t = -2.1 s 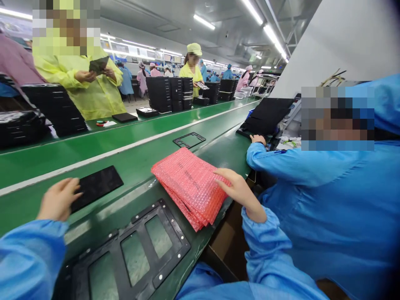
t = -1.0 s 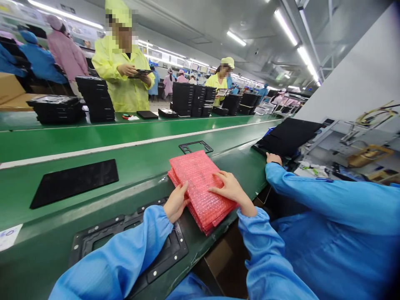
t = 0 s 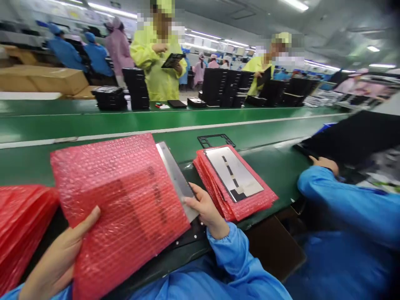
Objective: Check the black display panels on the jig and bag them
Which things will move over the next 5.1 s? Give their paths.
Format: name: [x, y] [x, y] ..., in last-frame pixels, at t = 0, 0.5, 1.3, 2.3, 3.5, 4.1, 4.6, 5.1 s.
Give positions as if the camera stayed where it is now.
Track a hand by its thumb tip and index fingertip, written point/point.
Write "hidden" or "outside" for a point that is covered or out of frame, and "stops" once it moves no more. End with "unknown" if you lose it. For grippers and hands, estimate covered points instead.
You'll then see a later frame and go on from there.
red bubble bag: [116, 204] hidden outside stops
black display panel: [177, 182] [174, 184] [157, 236] [156, 194] [166, 186] [181, 169] [179, 176] [157, 214]
black plastic frame: [216, 141] [216, 141] [216, 141] [216, 141] [156, 150] [154, 215] [158, 220] hidden
left hand: [106, 213]/[108, 204] outside unknown
right hand: [184, 200]/[182, 183] [188, 193]/[190, 179] [180, 213]/[167, 212] [187, 189]/[183, 184] [195, 188]/[190, 183] [195, 199]/[202, 183] [199, 188]/[197, 181] [181, 208]/[188, 191]

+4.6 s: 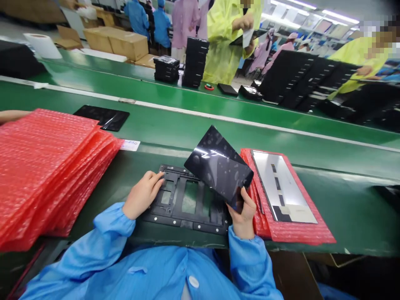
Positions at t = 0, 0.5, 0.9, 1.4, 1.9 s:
black display panel: [219, 167] [191, 194] [191, 196] stops
left hand: [163, 180]/[165, 173] [163, 180]/[167, 168] [165, 186]/[166, 174] stops
right hand: [239, 188]/[236, 180] [215, 199]/[223, 185] [214, 202]/[224, 187] stops

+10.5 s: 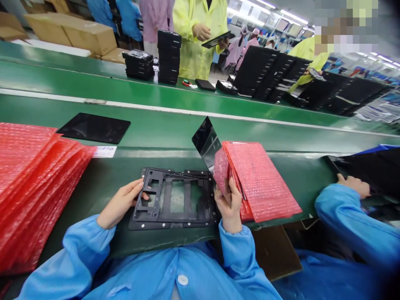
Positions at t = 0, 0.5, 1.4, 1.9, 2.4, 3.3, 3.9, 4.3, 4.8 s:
black display panel: [212, 154] [205, 161] [168, 197] [168, 196] [170, 197] [174, 194] [171, 195] [170, 195] [163, 186]
left hand: [146, 183]/[150, 179] [146, 184]/[148, 179] [149, 191]/[148, 181] [149, 192]/[148, 182] [150, 194]/[148, 183] [149, 196]/[150, 182] [154, 205]/[149, 182] [148, 193]/[148, 178] [130, 180]/[134, 169]
right hand: [220, 195]/[229, 179] [214, 201]/[228, 182] [200, 196]/[207, 180] [200, 197]/[208, 181] [200, 197]/[207, 185] [198, 201]/[202, 183] [184, 190]/[185, 176] [181, 179]/[179, 169] [212, 182]/[215, 170]

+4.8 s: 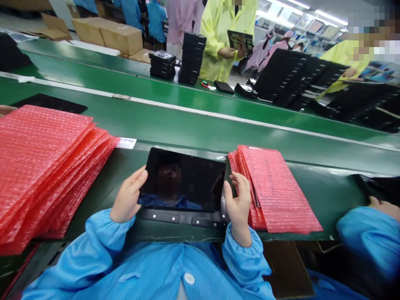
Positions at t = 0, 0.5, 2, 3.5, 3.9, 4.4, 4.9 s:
black display panel: [182, 180] [185, 175] [190, 125] [133, 125] stops
red bubble bag: [278, 188] [278, 188] [278, 188] [243, 182] [213, 188] [118, 179] outside
left hand: [150, 171]/[153, 162] [145, 169]/[147, 159] [175, 110]/[175, 111] [239, 174]/[242, 170] [199, 177]/[197, 163] unknown
right hand: [226, 184]/[229, 173] [217, 207]/[214, 190] [253, 232]/[248, 216] [253, 188]/[260, 175] [254, 199]/[244, 178] [230, 186]/[226, 175] [222, 185]/[221, 173]

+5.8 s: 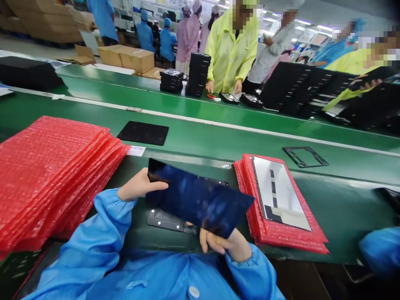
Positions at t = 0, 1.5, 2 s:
black display panel: [197, 198] [194, 177] [195, 176]

